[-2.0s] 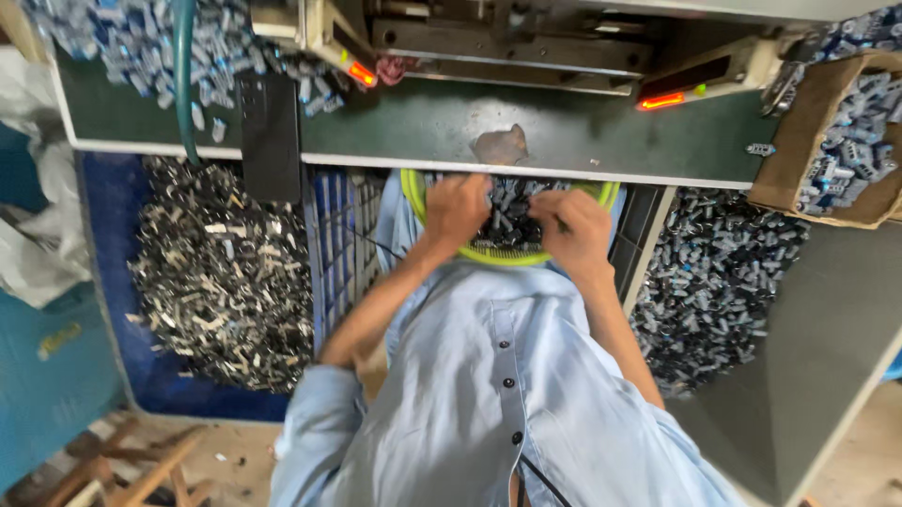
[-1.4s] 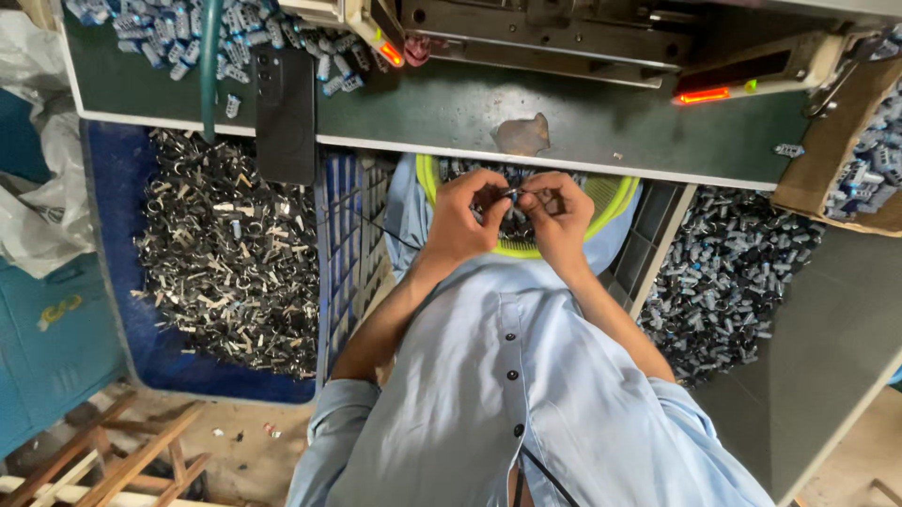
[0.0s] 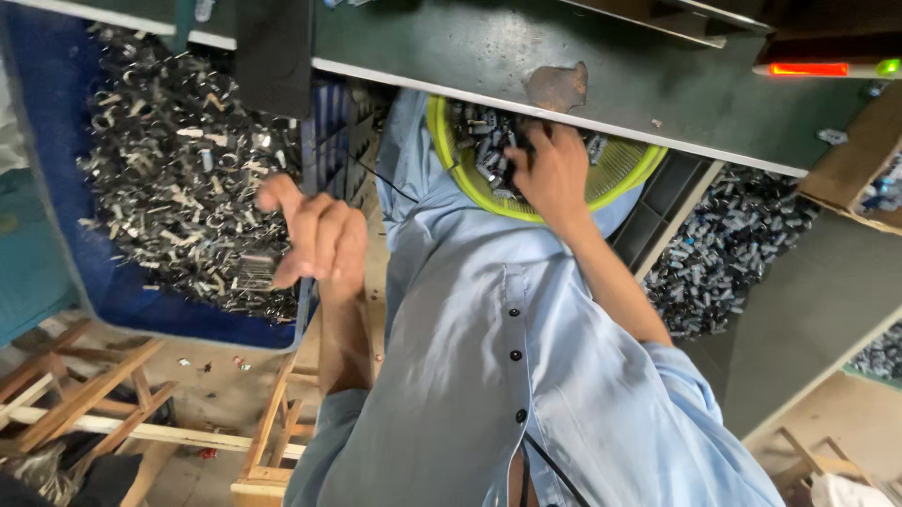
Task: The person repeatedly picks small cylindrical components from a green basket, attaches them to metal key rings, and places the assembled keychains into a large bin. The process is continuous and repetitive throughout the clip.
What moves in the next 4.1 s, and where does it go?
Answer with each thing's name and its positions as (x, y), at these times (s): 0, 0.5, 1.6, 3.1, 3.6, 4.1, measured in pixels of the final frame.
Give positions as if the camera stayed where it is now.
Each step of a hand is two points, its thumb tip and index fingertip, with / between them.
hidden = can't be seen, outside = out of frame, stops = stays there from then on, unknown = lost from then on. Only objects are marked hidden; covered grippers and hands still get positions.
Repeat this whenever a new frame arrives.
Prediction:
small cylindrical component: hidden (508, 172) (537, 155) (540, 148) (659, 35) hidden
left hand: (352, 254)/(339, 217) (486, 200)/(481, 170) (482, 189)/(487, 183) (522, 165)/(516, 155) (474, 196)/(484, 190) (517, 157)/(511, 153)
right hand: (512, 152)/(526, 127) (497, 170)/(514, 154) (534, 161)/(547, 149) (540, 148)/(569, 137) (661, 32)/(689, 42) unknown

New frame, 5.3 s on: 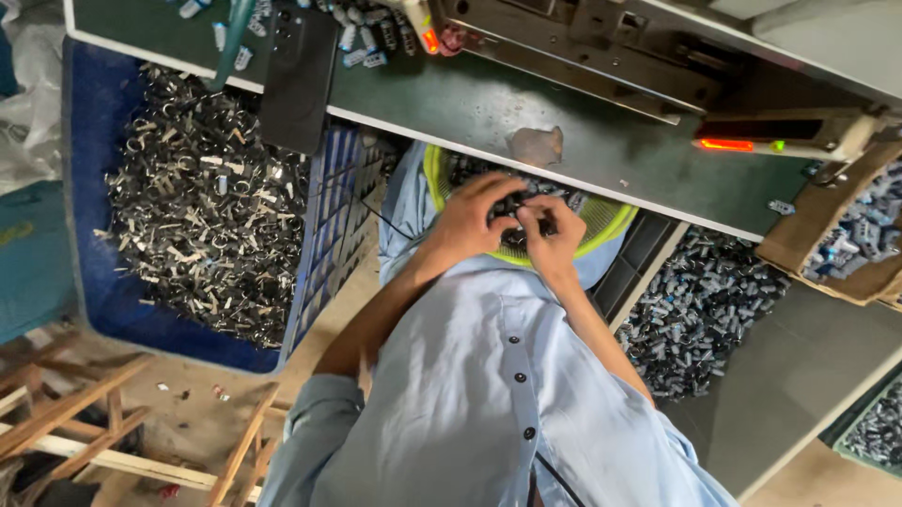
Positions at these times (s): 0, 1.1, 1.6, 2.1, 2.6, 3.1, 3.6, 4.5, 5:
black smartphone: (297, 80) (297, 80) (311, 62) (313, 65) (291, 160) (302, 111) (319, 66) (297, 79) (297, 79)
small cylindrical component: (516, 206) (517, 197) (546, 179) (548, 182) (609, 126) (617, 12) hidden hidden hidden
small cylindrical component: hidden hidden hidden hidden hidden hidden hidden (446, 195) (486, 196)
left hand: (512, 221)/(516, 190) (487, 201)/(484, 201) (335, 99)/(281, 65) (338, 101)/(254, 40) (244, 178)/(309, 136) (323, 141)/(295, 112) (336, 107)/(281, 60) (435, 180)/(436, 164) (471, 217)/(466, 180)
right hand: (526, 208)/(533, 203) (528, 192)/(549, 181) (537, 178)/(572, 169) (538, 183)/(572, 175) (615, 111)/(645, 119) (632, 15)/(635, 16) (559, 142)/(564, 147) (437, 228)/(456, 174) (510, 195)/(507, 196)

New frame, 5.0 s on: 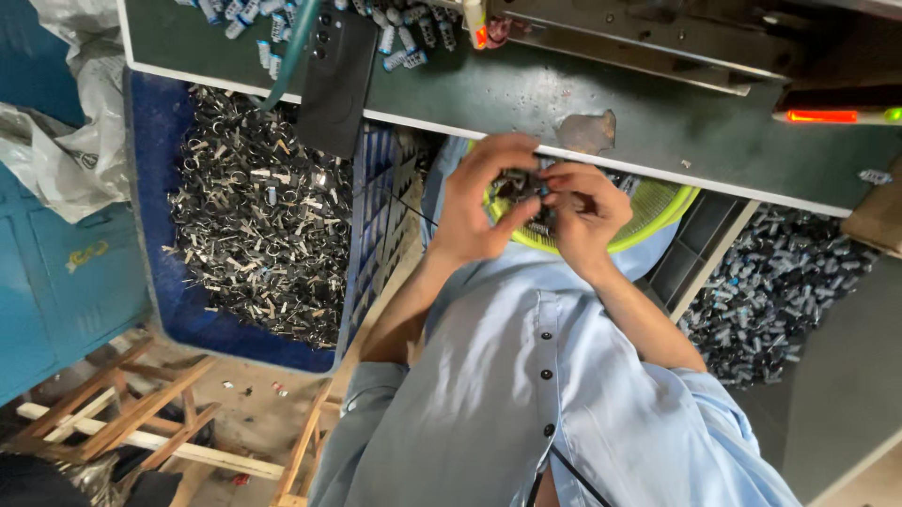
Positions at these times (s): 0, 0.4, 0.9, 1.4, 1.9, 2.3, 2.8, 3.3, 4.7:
black smartphone: (338, 85) (338, 85) (338, 85) (338, 85) (338, 85) (338, 85) (338, 85) (337, 67) (451, 205)
small cylindrical component: hidden hidden hidden hidden (552, 203) (564, 211) (586, 191) hidden hidden
left hand: (523, 211)/(516, 173) (520, 207)/(532, 196) (478, 213)/(487, 202) (539, 208)/(548, 194) (535, 208)/(542, 194) (546, 215)/(544, 202) (540, 230)/(546, 217) (390, 121)/(349, 100) (404, 237)/(460, 218)
right hand: (559, 184)/(557, 185) (546, 192)/(568, 184) (667, 60)/(700, 46) (647, 110)/(646, 97) (572, 213)/(569, 195) (571, 212)/(597, 203) (585, 192)/(600, 189) (707, 25)/(715, 11) (480, 175)/(498, 128)

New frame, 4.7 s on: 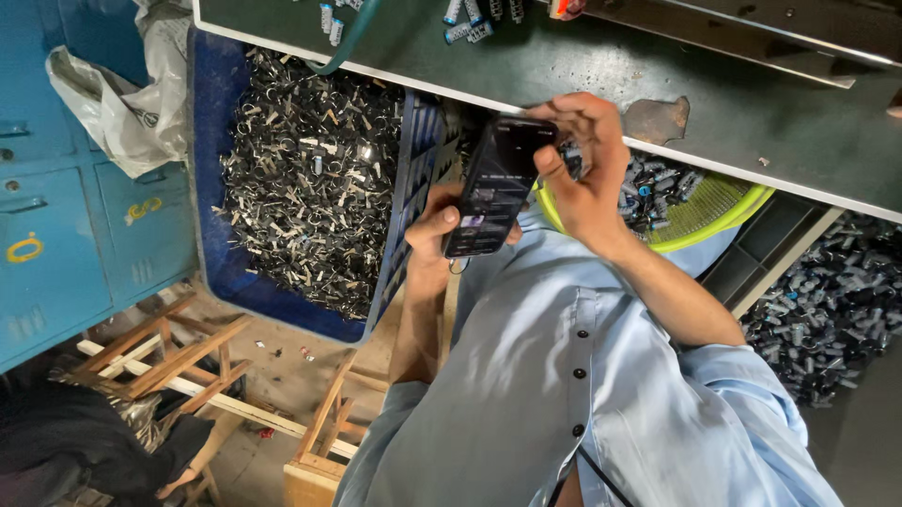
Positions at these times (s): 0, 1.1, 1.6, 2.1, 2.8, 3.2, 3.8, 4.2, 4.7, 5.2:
black smartphone: (500, 186) (493, 183) (396, 99) (402, 56) (391, 47) stops
small cylindrical component: hidden hidden hidden hidden hidden (574, 173) (615, 154) hidden hidden hidden
left hand: (448, 215)/(506, 200) (455, 217)/(497, 195) (419, 136)/(385, 107) (422, 94)/(384, 53) (495, 150)/(491, 131) (571, 186)/(559, 169) (577, 214)/(580, 195) (427, 224)/(444, 201) (597, 184)/(602, 165) (587, 191)/(591, 172)
right hand: (533, 157)/(558, 108) (553, 159)/(584, 111) (587, 189)/(621, 153) (605, 204)/(613, 179) (572, 167)/(574, 151) (580, 179)/(581, 165) (623, 150)/(649, 142) outside outside (645, 220)/(643, 211)

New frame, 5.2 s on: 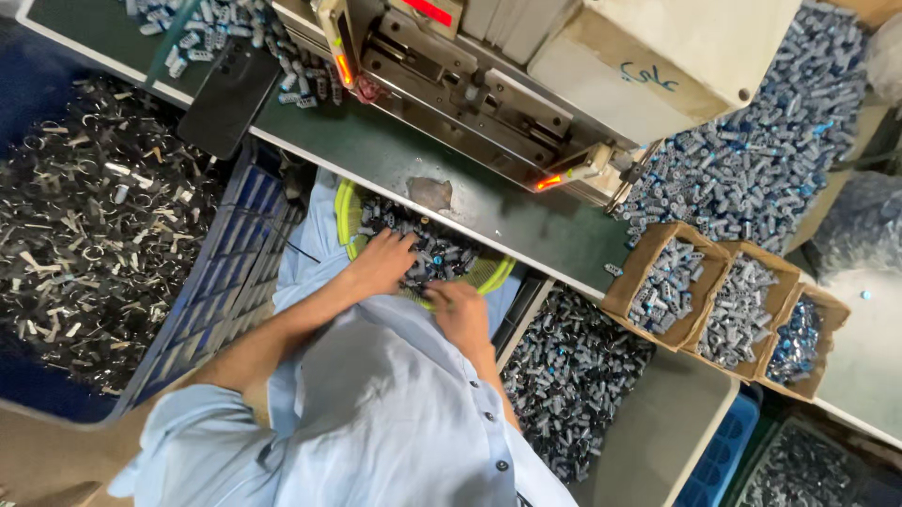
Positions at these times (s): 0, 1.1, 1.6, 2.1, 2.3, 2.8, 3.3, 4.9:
small cylindrical component: hidden (419, 243) (439, 235) hidden hidden hidden hidden hidden
small cylindrical component: hidden hidden hidden (364, 176) (370, 177) (357, 185) (379, 229) hidden
left hand: (398, 275)/(402, 259) (408, 246)/(410, 234) (384, 235)/(393, 227) (397, 173)/(367, 186) (400, 170)/(370, 183) (389, 186)/(357, 197) (361, 198)/(375, 225) (448, 271)/(454, 248)
right hand: (433, 292)/(431, 284) (435, 244)/(428, 236) (436, 235)/(451, 234) (496, 136)/(488, 125) (500, 138)/(487, 129) (487, 147)/(476, 127) (394, 237)/(393, 222) (481, 172)/(476, 158)

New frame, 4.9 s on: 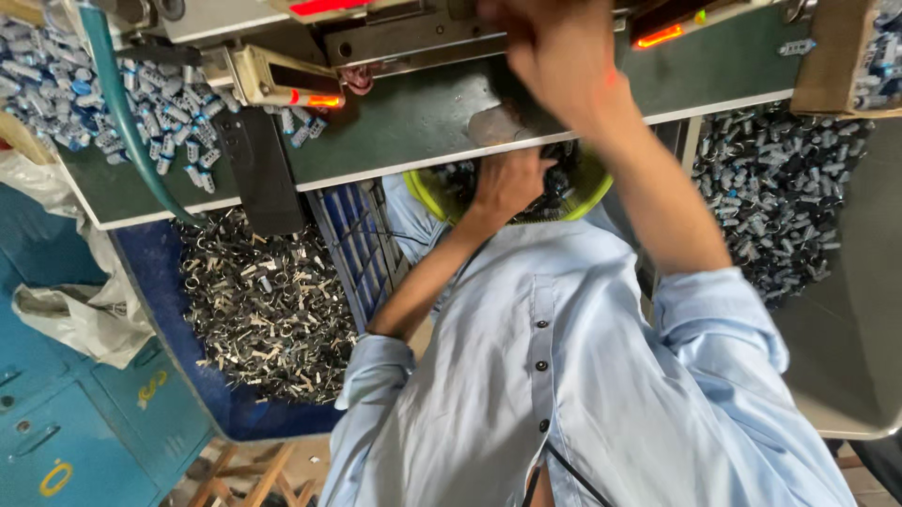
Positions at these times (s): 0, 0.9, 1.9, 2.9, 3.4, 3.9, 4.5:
small cylindrical component: hidden (523, 169) (547, 86) hidden hidden hidden hidden
small cylindrical component: hidden hidden hidden (478, 194) (494, 176) hidden hidden
left hand: (550, 160)/(541, 132) (510, 175)/(510, 155) (460, 196)/(463, 183) (464, 202)/(454, 190) (474, 194)/(479, 181) (449, 198)/(427, 203) (523, 156)/(517, 127)
right hand: (530, 48)/(514, 39) (542, 173)/(541, 158) (546, 99)/(568, 69) (487, 187)/(485, 174) (499, 181)/(507, 160) unknown

